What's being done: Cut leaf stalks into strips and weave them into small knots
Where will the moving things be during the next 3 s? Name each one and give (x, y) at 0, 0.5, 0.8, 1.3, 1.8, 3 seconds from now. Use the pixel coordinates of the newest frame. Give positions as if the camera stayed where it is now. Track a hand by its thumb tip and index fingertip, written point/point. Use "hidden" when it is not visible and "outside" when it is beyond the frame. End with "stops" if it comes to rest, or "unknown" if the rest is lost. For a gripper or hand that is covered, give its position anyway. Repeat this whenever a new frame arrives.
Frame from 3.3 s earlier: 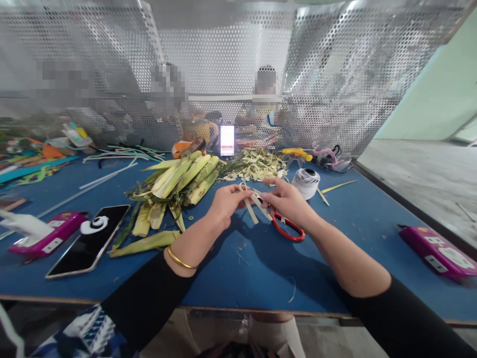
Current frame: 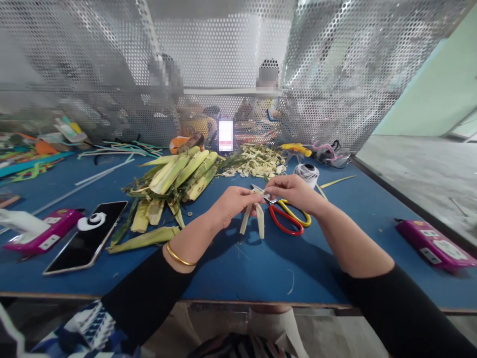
pale leaf strip knot: (256, 203) (256, 195) (250, 189) (249, 189) (246, 190) (255, 194)
left hand: (264, 198)/(265, 204) (263, 193)/(261, 197) (255, 192)/(254, 188) (256, 190)/(254, 187) (258, 188)/(254, 190) (258, 186)/(259, 194)
right hand: (264, 191)/(265, 196) (271, 178)/(268, 173) (257, 200)/(248, 198) (254, 203)/(252, 208) (253, 219)/(244, 220) (259, 182)/(259, 194)

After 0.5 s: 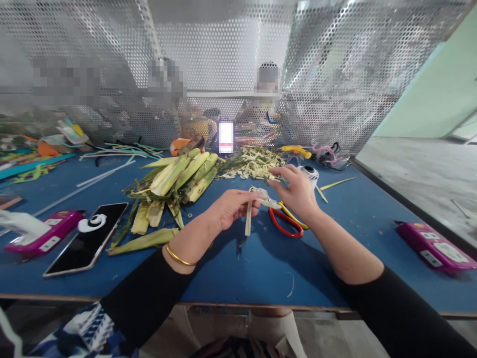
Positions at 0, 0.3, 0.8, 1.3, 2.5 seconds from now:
pale leaf strip knot: (256, 197) (250, 191) (249, 191) (246, 192) (254, 197)
left hand: (262, 195)/(261, 199) (255, 195)/(253, 190) (256, 192)/(254, 190) (257, 190)/(253, 192) (257, 188)/(258, 196)
right hand: (271, 180)/(267, 175) (257, 202)/(248, 200) (254, 205)/(252, 210) (253, 221)/(243, 222) (259, 185)/(259, 196)

